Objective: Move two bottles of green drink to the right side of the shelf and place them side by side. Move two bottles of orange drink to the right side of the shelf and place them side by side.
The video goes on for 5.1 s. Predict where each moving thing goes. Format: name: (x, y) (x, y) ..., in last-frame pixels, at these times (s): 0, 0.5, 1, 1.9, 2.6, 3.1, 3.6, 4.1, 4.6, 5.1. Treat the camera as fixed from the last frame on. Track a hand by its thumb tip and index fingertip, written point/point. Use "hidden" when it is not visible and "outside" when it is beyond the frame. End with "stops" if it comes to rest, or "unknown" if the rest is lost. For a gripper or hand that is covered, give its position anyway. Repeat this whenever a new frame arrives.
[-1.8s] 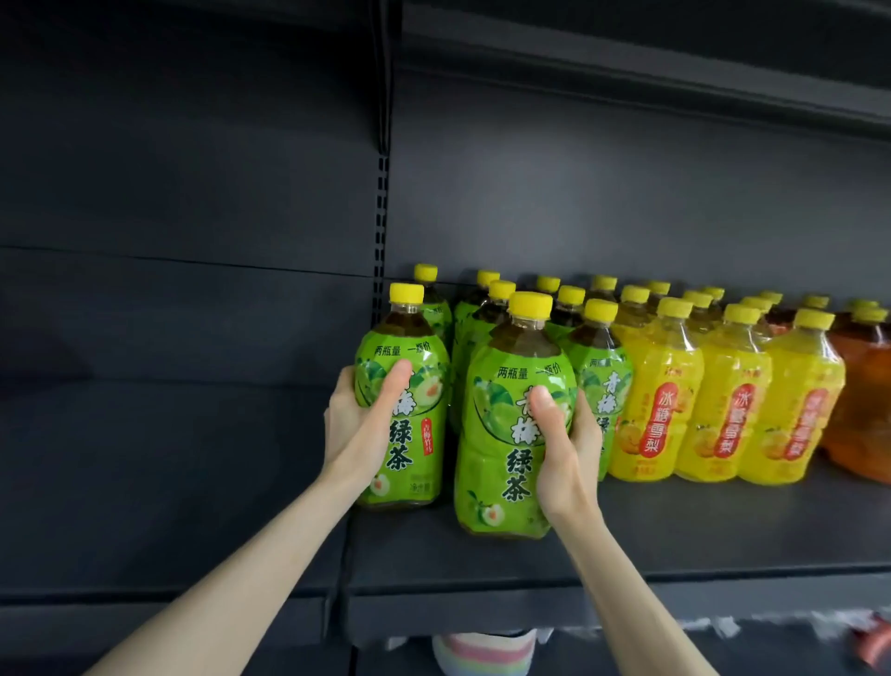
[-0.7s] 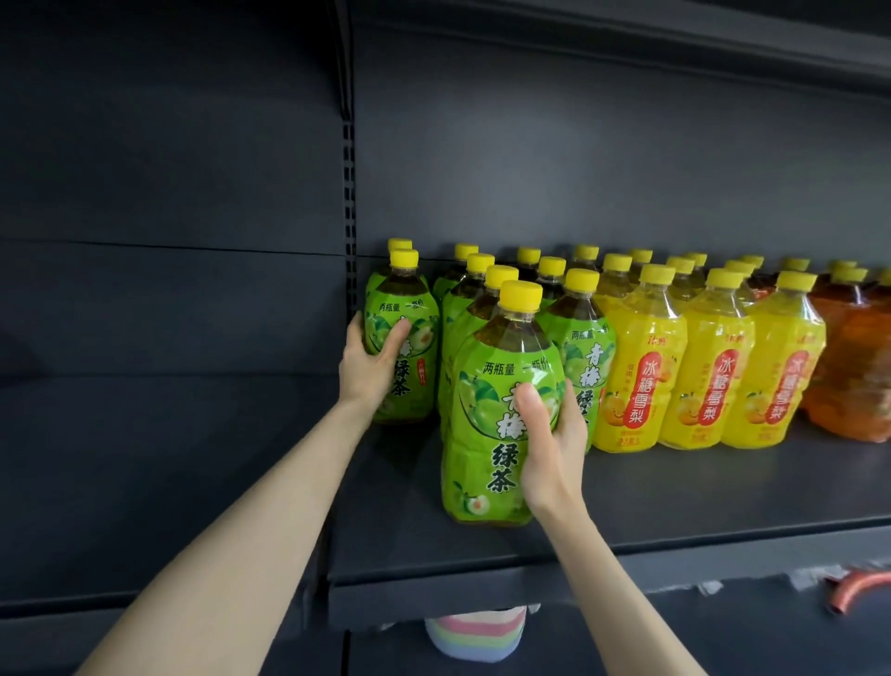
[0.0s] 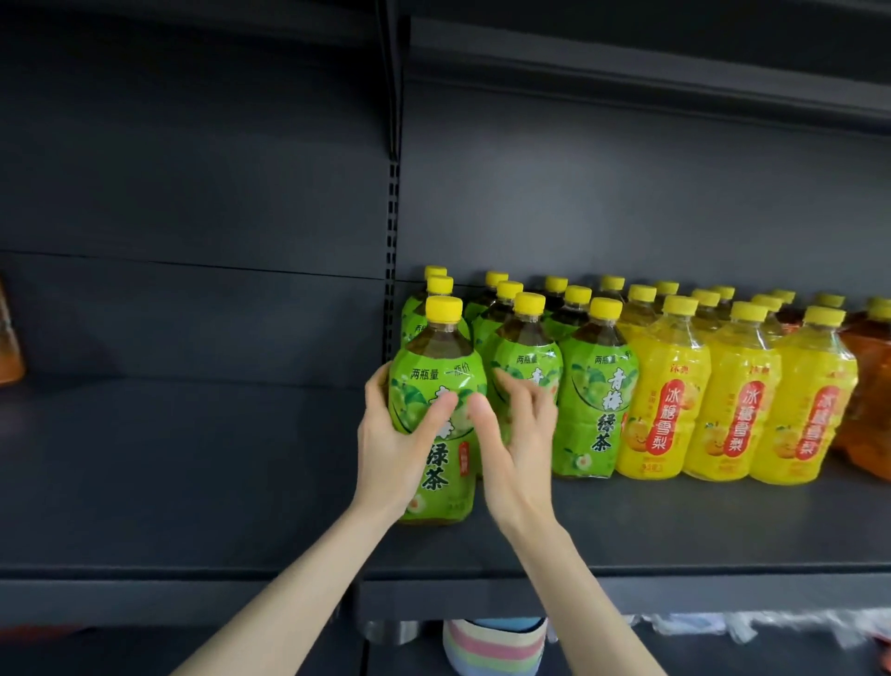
green plum tea bottle: (436, 418) (440, 391) (437, 391) (433, 402) stops
orange jasmine tea bottle: hidden hidden hidden outside outside outside outside outside (162, 431) (626, 515)
left hand: (452, 396)/(411, 362) (460, 367)/(417, 337) (458, 369)/(418, 345) outside outside outside outside outside (23, 361)/(112, 357) (661, 431)/(642, 412)
right hand: (475, 394)/(488, 364) (498, 370)/(531, 325) (492, 377)/(530, 323) (71, 397)/(99, 387) (6, 323)/(26, 324) outside/(49, 292) (29, 299)/(82, 294) (22, 278)/(89, 291) (235, 376)/(263, 424) outside

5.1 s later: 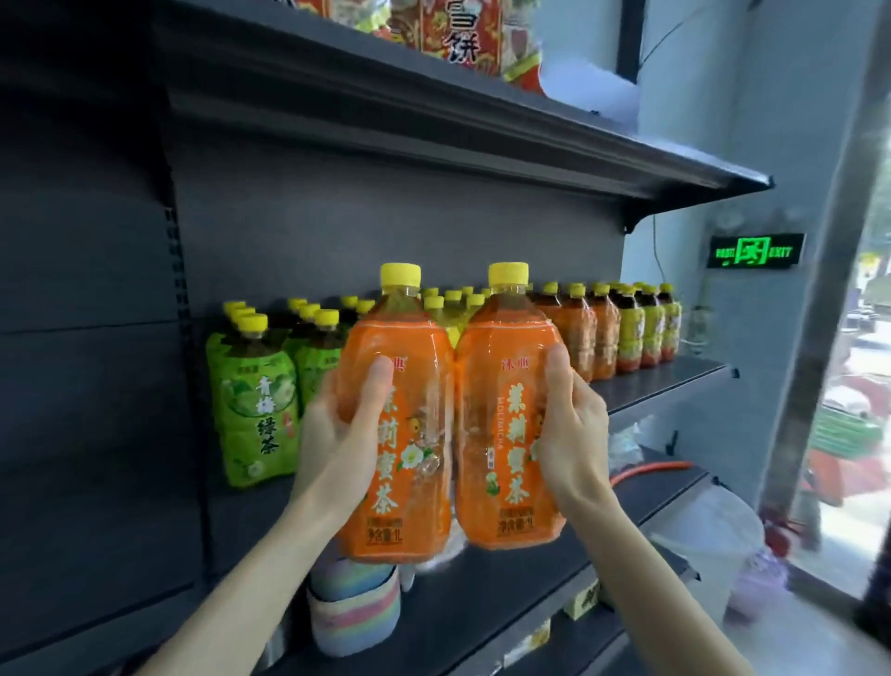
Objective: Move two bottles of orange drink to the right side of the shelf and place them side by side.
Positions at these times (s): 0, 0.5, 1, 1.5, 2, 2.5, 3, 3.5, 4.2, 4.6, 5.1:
orange jasmine tea bottle: (510, 415) (678, 352) (704, 340) (638, 337) (638, 335) (636, 338) (633, 337) (626, 341) (591, 341) (572, 339) (559, 340)
orange jasmine tea bottle: (398, 421) (591, 358) (627, 362) (581, 349) (569, 348) (554, 344) (536, 340) (582, 299) stops
left hand: (384, 352)/(390, 356) (595, 314)/(582, 318) (637, 329)/(613, 330) (595, 328)/(570, 324) (589, 347)/(551, 340) (568, 352)/(541, 354) (543, 350)/(519, 350) (601, 336)/(584, 329) (591, 334)/(560, 316) (574, 334)/(545, 317) (556, 362)/(562, 317)
right hand: (553, 345)/(514, 396) (702, 313)/(670, 349) (708, 310)/(682, 338) (640, 318)/(621, 334) (627, 333)/(623, 322) (632, 330)/(618, 322) (632, 330)/(621, 321) (634, 327)/(612, 325) (591, 325)/(593, 298) (580, 335)/(584, 304) (581, 335)/(584, 303)

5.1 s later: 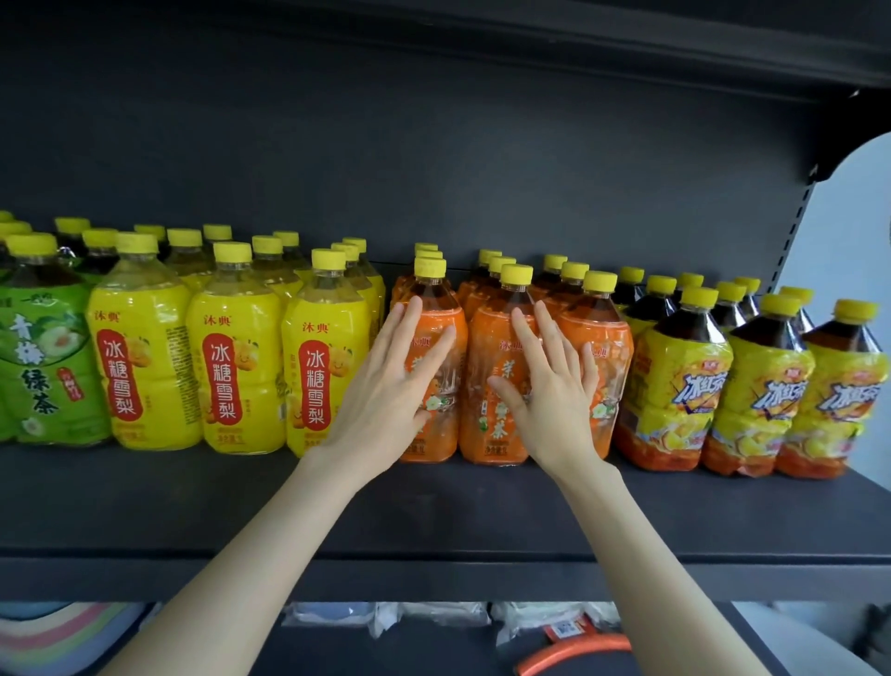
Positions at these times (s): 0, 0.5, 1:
left hand: (425, 407)/(444, 322) (417, 409)/(437, 325) (425, 388)/(449, 308)

